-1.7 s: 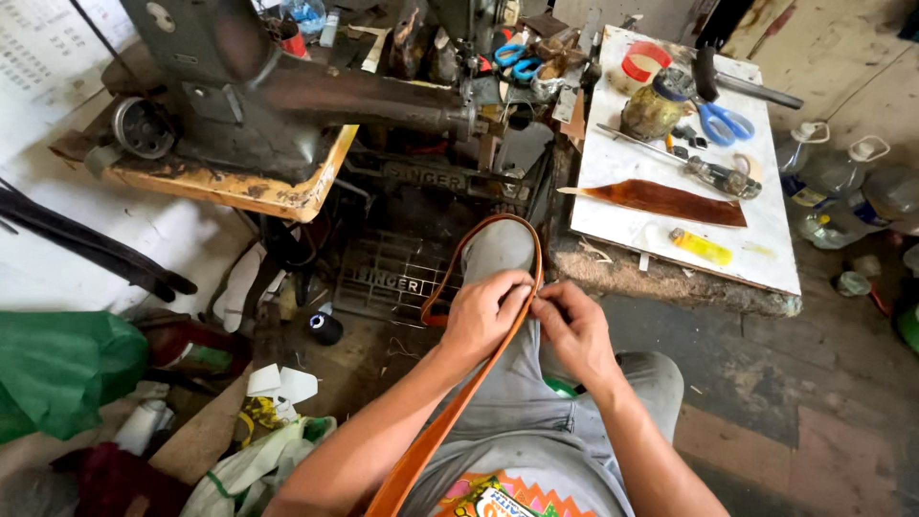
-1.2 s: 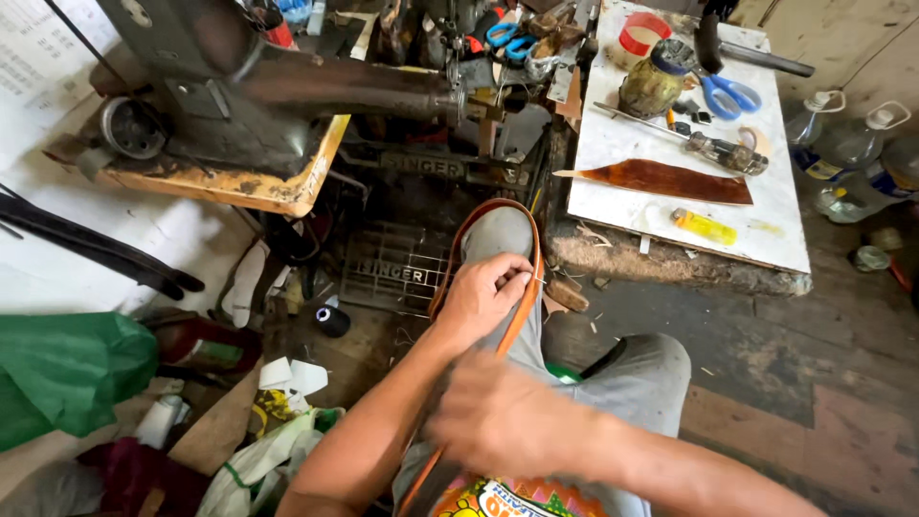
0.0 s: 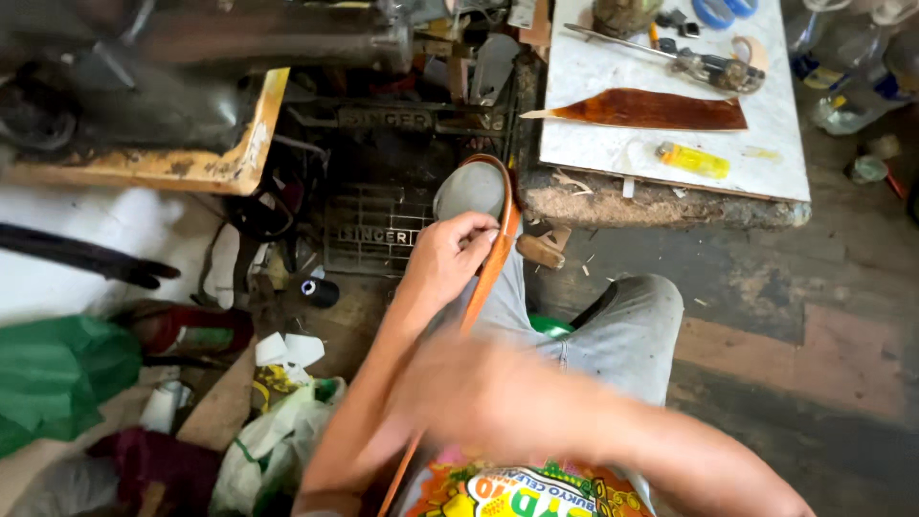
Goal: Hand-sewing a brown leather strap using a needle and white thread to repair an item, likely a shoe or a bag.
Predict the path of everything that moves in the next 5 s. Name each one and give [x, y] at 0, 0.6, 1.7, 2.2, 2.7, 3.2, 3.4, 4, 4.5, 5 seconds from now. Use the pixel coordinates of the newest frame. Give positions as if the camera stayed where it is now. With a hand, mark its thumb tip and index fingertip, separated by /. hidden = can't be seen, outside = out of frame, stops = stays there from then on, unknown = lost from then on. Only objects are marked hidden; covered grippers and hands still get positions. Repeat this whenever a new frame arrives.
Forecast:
metal sewing needle (awl): hidden [496, 232] [503, 260] [500, 249] [499, 248] [502, 244] [496, 241] [502, 247] stops
white thread: hidden [465, 229] hidden hidden hidden [481, 240] [487, 237] [492, 237] [476, 254] [478, 258]
left hand: [492, 236]/[498, 231] [458, 233]/[469, 224] [482, 249]/[491, 247] [493, 273]/[486, 252] [495, 267]/[489, 258] [470, 254]/[477, 252] [479, 242]/[489, 235] [481, 249]/[490, 228] [483, 272]/[485, 250] [483, 274]/[487, 253]
right hand: [425, 411]/[402, 413] [506, 238]/[503, 241] [493, 270]/[495, 260] [505, 256]/[497, 245] [508, 251]/[496, 245] [513, 252]/[504, 249] [504, 248]/[501, 249] [492, 263]/[498, 258] [512, 262]/[502, 257] [509, 257]/[500, 249]

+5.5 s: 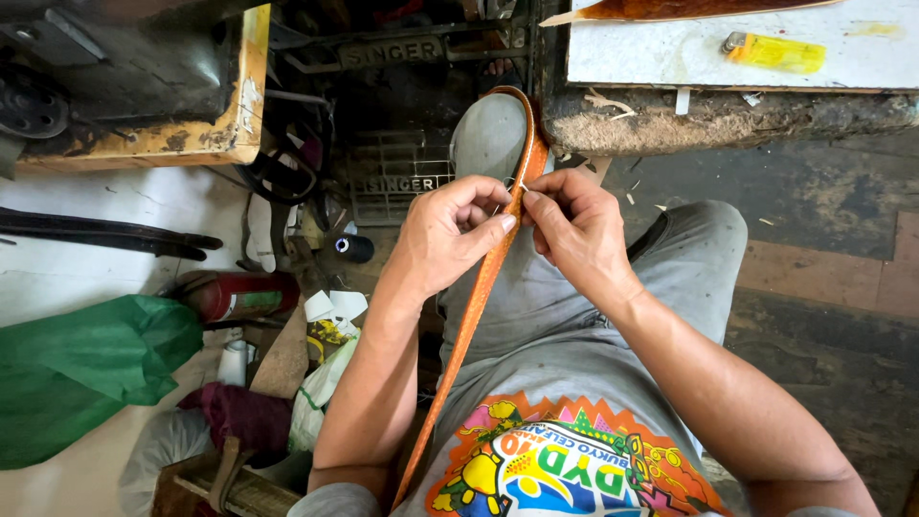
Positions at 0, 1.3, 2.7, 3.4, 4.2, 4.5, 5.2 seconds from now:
metal sewing needle (awl): [526, 188] [526, 189] [559, 232] [528, 202] [524, 188] [522, 190] [514, 190]
white thread: [514, 188] [514, 186] [540, 204] [525, 193] [515, 188] [511, 191] [495, 192]
left hand: [504, 227]/[508, 200] [504, 228]/[505, 205] [504, 225]/[503, 198] [503, 237]/[500, 199] [512, 238]/[513, 200] [502, 231]/[507, 199] [486, 202]/[493, 166]
right hand: [532, 195]/[522, 191] [533, 194]/[527, 197] [563, 241]/[555, 232] [531, 209]/[537, 199] [532, 200]/[534, 188] [533, 201]/[538, 189] [529, 188]/[525, 197]

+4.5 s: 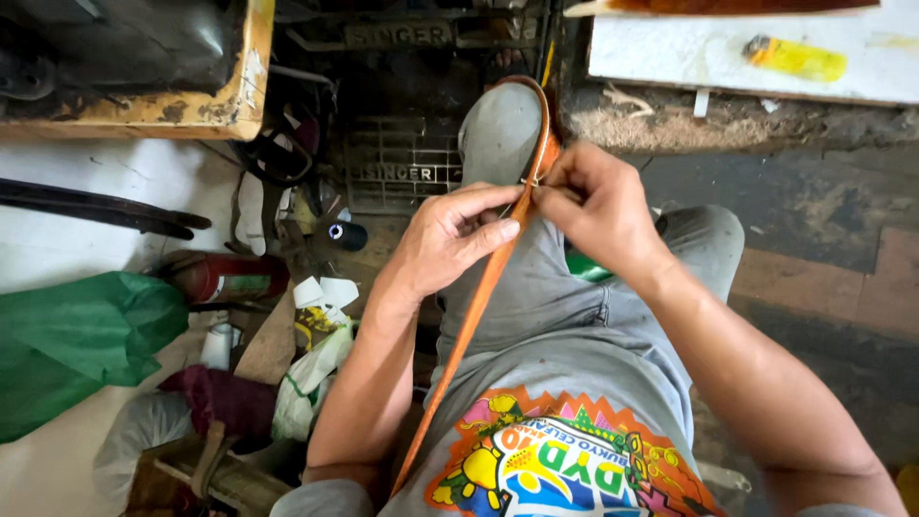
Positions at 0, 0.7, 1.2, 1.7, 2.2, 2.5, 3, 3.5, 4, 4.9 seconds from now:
brown leather strap: [504, 247] [511, 238] [511, 237] [508, 234] [510, 237] [513, 228] [513, 223] [511, 230] [516, 237] [513, 226]
metal sewing needle (awl): [533, 182] [527, 182] [526, 180] [526, 178] [545, 209] [537, 200] [534, 193] [537, 182] [530, 188] [536, 202]
white thread: [524, 182] [509, 181] [497, 181] [516, 177] [535, 188] [530, 187] [520, 184] [509, 181] [524, 190] hidden
left hand: [513, 222]/[519, 190] [498, 192]/[507, 156] [488, 191]/[500, 183] [503, 194]/[520, 202] [506, 202]/[517, 196] [533, 229]/[520, 204] [524, 223]/[527, 203] [490, 199]/[500, 193] [506, 200]/[515, 217] [527, 233]/[518, 205]
right hand: [543, 194]/[549, 182] [542, 181]/[537, 189] [536, 191]/[534, 192] [537, 183]/[535, 186] [531, 220]/[532, 204] [543, 212]/[533, 201] [539, 199]/[533, 191] [548, 197]/[541, 194] [538, 195]/[539, 202] [542, 216]/[531, 202]

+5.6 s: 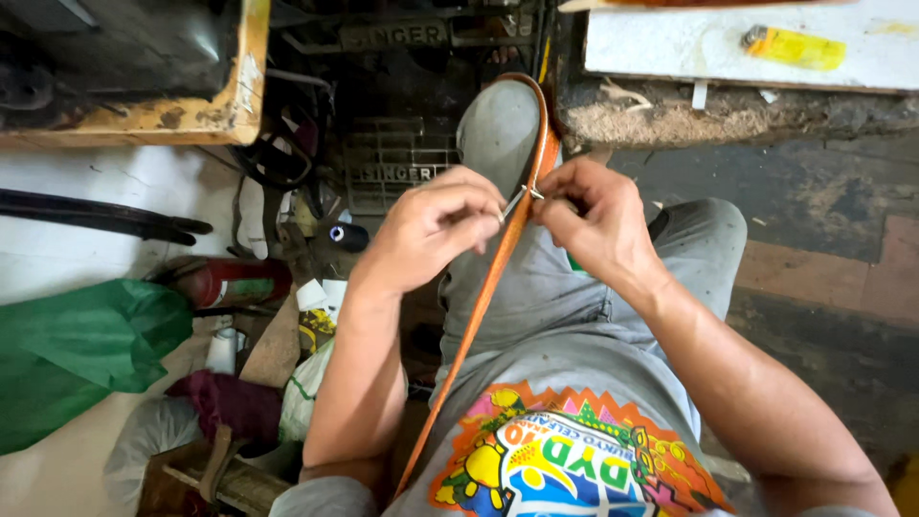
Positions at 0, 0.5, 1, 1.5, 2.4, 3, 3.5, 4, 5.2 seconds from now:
metal sewing needle (awl): [536, 192] [531, 205] [527, 216] [529, 198] [520, 191] [547, 193] [522, 204] [529, 199] [527, 196]
left hand: [491, 215]/[497, 210] [509, 189]/[524, 193] [507, 196]/[516, 193] [528, 225]/[513, 201] [493, 207]/[506, 199] [513, 203]/[522, 192] [514, 231]/[503, 208] [519, 225]/[517, 207] [478, 218]/[484, 209]
right hand: [542, 201]/[539, 193] [532, 191]/[532, 198] [514, 233]/[520, 210] [537, 210]/[525, 198] [532, 198]/[529, 203] [522, 206]/[527, 200] [531, 219]/[519, 206] [535, 208]/[523, 199] [543, 213]/[535, 192]

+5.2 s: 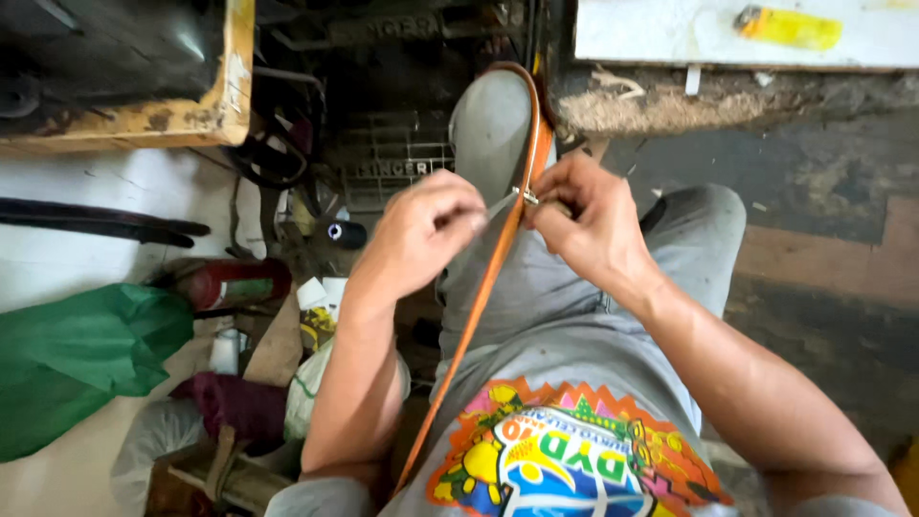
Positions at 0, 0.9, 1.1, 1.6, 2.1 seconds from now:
metal sewing needle (awl): [528, 198] [525, 195] [525, 226] [521, 212] [524, 204]
left hand: [479, 221]/[485, 212] [504, 207]/[522, 196] [500, 214]/[514, 211] [515, 240]/[506, 214] [520, 238]/[518, 212]
right hand: [545, 214]/[536, 194] [523, 207]/[527, 206] [516, 239]/[518, 224] [526, 223]/[518, 211] [535, 215]/[532, 198]

